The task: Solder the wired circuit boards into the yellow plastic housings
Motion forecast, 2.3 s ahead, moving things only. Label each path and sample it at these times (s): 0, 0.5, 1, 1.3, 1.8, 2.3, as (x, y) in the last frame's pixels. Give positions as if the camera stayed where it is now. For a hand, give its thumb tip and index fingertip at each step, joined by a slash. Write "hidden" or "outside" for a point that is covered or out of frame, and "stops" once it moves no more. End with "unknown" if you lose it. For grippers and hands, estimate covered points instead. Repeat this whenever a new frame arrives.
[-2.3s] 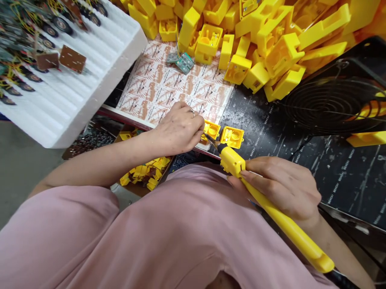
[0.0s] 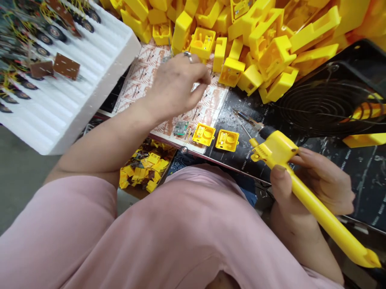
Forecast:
yellow soldering gun: hidden (290, 156) (260, 161) (243, 160) (257, 162) hidden
small green wired circuit board: (180, 128) (180, 128) (185, 127) (188, 131) hidden hidden
yellow plastic housing: (232, 73) (223, 86) (217, 108) stops
left hand: (202, 87)/(207, 86) (216, 80)/(224, 73) (196, 124)/(195, 120) (194, 130)/(192, 131) stops

